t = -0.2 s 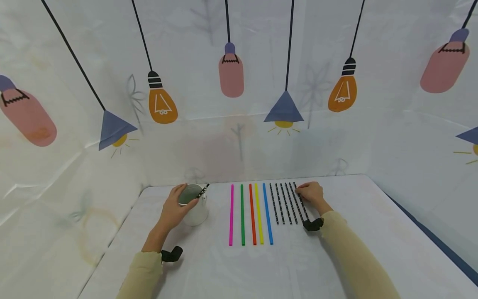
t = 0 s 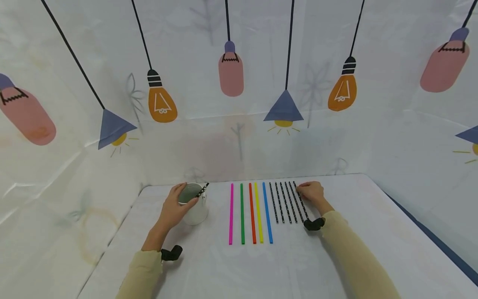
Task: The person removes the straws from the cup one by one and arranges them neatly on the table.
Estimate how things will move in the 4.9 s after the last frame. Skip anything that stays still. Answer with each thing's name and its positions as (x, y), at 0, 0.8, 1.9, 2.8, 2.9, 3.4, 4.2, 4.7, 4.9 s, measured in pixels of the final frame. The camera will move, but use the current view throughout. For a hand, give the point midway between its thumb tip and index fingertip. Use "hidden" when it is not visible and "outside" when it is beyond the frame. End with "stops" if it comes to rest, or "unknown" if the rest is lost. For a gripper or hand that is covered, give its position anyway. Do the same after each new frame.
plain black straw: (205, 188) (205, 188) (204, 189) (205, 188) (206, 186) (232, 174) (276, 185) (297, 185) (303, 188)
right hand: (301, 190) (257, 180) (201, 192) (204, 188) (207, 185) (235, 161) (276, 167) (300, 170) (304, 172)

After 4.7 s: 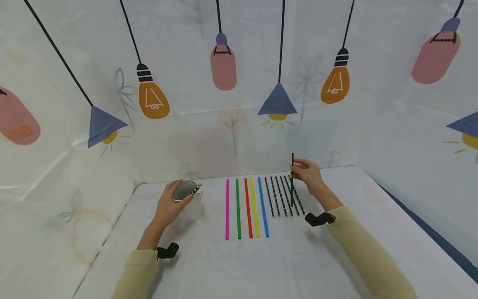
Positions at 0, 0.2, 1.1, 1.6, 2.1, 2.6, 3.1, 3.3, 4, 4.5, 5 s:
plain black straw: (292, 179) (298, 182) (304, 192) stops
right hand: (294, 164) (299, 166) (302, 180) (300, 183) (300, 184) (300, 186) (300, 186) (301, 186) (301, 186) (295, 180) (254, 183)

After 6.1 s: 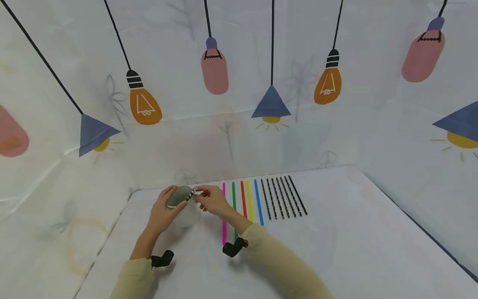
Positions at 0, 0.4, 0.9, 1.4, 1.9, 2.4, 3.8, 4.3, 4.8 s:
black finely patterned straw: (190, 195) (188, 195) (188, 190) (227, 176) (271, 176) (299, 175) (305, 192) stops
right hand: (191, 196) (186, 200) (187, 189) (226, 157) (268, 156) (299, 159) (301, 180) stops

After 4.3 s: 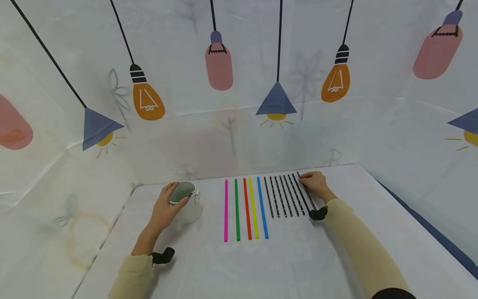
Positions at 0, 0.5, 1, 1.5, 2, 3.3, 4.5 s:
right hand: (303, 180) (303, 180) (303, 181) (303, 181) (304, 181) (298, 175) (196, 194)

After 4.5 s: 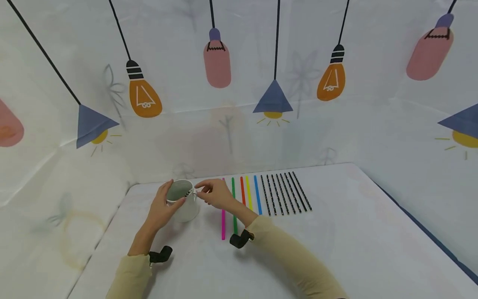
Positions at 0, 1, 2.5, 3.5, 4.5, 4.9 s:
black and white striped straw: (189, 193) (188, 193) (274, 181) (310, 178) (310, 188) (310, 191)
right hand: (194, 193) (187, 198) (273, 160) (307, 164) (308, 177) (307, 181)

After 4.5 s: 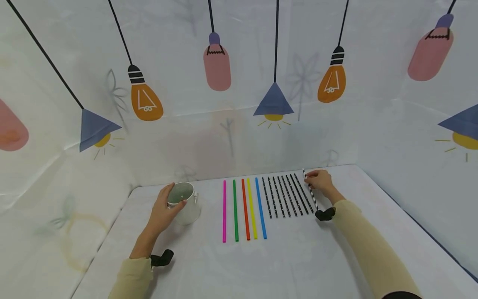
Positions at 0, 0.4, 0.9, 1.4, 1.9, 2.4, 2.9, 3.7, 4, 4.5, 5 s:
right hand: (310, 179) (309, 183) (307, 183) (306, 183) (306, 183) (306, 182) (308, 178) (238, 183) (215, 195) (186, 203) (174, 206)

